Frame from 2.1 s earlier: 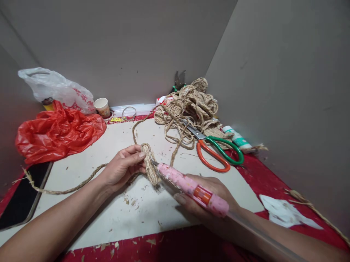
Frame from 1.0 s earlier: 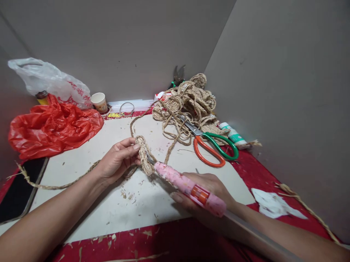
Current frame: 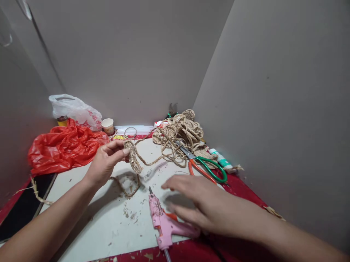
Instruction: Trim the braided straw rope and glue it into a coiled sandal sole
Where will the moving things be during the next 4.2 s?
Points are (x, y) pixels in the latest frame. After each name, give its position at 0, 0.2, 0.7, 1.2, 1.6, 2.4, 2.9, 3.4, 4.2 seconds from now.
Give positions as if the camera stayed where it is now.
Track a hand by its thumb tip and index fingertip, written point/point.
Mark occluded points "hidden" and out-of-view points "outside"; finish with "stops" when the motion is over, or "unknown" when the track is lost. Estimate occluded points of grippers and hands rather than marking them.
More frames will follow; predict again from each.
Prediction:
coiled straw rope sandal sole: (133, 157) (136, 159) (140, 163) (141, 165) (142, 162) (144, 163) (140, 160) (139, 159) (139, 163)
left hand: (131, 150)/(130, 149) (133, 153)/(132, 150) (137, 156)/(136, 155) (139, 157)/(135, 155) (137, 154)/(135, 150) (146, 165)/(147, 159) (145, 162)/(145, 157) (144, 161)/(143, 157) (147, 169)/(146, 163)

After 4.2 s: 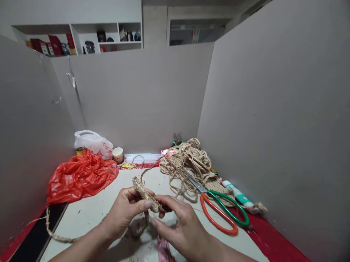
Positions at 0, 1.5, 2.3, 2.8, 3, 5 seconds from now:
pink hot glue gun: (165, 253) (165, 253) (165, 253) (165, 253) (165, 253) (187, 229)
coiled straw rope sandal sole: (147, 196) (149, 194) (148, 193) (145, 190) (142, 187) (156, 201)
left hand: (153, 203)/(153, 196) (152, 204)/(154, 190) (153, 199)/(154, 190) (152, 196)/(151, 195) (149, 192)/(147, 192) (160, 209)/(156, 205)
right hand: (156, 218)/(151, 202) (166, 203)/(159, 200) (158, 213)/(158, 196) (161, 211)/(158, 193) outside/(169, 223) (179, 237)/(193, 248)

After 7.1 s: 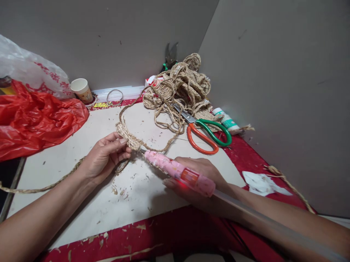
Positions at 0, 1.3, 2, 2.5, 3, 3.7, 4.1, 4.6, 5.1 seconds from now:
pink hot glue gun: (179, 173) (179, 176) (163, 195) (166, 207) stops
coiled straw rope sandal sole: (129, 137) (128, 140) (116, 130) (102, 133) (105, 135) (104, 153) (106, 168) (127, 154) (127, 160)
left hand: (128, 142)/(124, 141) (133, 145)/(125, 148) (123, 135)/(118, 132) (112, 142)/(108, 127) (114, 142)/(112, 130) (120, 154)/(115, 144) (124, 163)/(124, 170) (118, 135)/(116, 123) (134, 151)/(133, 148)
right hand: (163, 180)/(166, 181) (162, 180)/(178, 189) (166, 198)/(172, 193) (158, 151)/(151, 135) (142, 146)/(139, 148) (135, 156)/(127, 154) (134, 155)/(135, 145) (147, 141)/(149, 134) (141, 153)/(139, 149)

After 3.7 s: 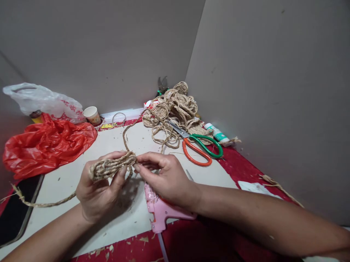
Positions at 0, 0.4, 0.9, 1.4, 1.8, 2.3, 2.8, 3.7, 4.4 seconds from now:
coiled straw rope sandal sole: (113, 166) (114, 177) (129, 166) (130, 172) (134, 166) (132, 163) (126, 163) (128, 166) (130, 167)
left hand: (124, 167)/(120, 159) (127, 174)/(127, 178) (123, 152)/(121, 142) (135, 164)/(134, 162) (134, 169)/(136, 158) (134, 164)/(131, 163) (125, 157)/(121, 156) (128, 153)/(123, 158) (130, 155)/(127, 158)
right hand: (135, 168)/(129, 167) (134, 166)/(136, 159) (144, 156)/(145, 150) (141, 165)/(139, 162) (140, 165)/(139, 163) (140, 167)/(134, 157) (140, 173)/(130, 155) (132, 182)/(129, 154) (134, 179)/(129, 152)

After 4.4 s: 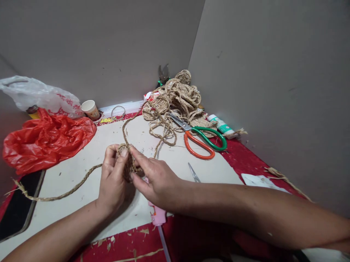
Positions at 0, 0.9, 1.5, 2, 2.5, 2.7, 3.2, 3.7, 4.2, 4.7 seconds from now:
pink hot glue gun: (159, 215) (159, 215) (159, 215) (159, 215) (159, 215) (159, 215) (159, 215) (159, 215) (159, 215) (158, 205)
coiled straw rope sandal sole: (129, 162) (132, 157) (131, 157) (132, 153) (131, 155) (130, 156) (132, 155) (131, 155) (124, 151) (120, 149)
left hand: (128, 150)/(125, 153) (133, 156)/(134, 151) (133, 154)/(132, 158) (134, 155)/(136, 148) (133, 161)/(131, 147) (131, 161)/(129, 149) (132, 159)/(132, 145) (125, 153)/(125, 137) (128, 151)/(130, 145) (125, 149)/(126, 143)
right hand: (133, 174)/(127, 147) (140, 166)/(131, 150) (138, 167)/(127, 159) (138, 167)/(131, 148) (140, 169)/(132, 152) (140, 171)/(134, 152) (140, 169)/(134, 152) (139, 169)/(134, 151) (149, 171)/(140, 149) (173, 210)/(158, 195)

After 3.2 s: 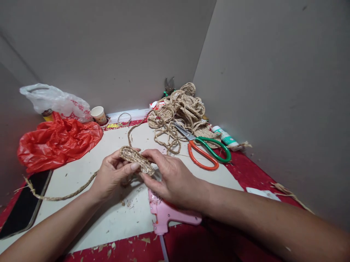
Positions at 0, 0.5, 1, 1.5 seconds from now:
coiled straw rope sandal sole: (138, 160) (137, 160) (130, 156) (127, 154)
left hand: (139, 164)/(138, 151) (132, 158)/(132, 143) (135, 156)/(136, 151) (131, 154)/(133, 149)
right hand: (145, 174)/(140, 157) (144, 174)/(140, 157) (154, 177)/(146, 155) (175, 219)/(161, 203)

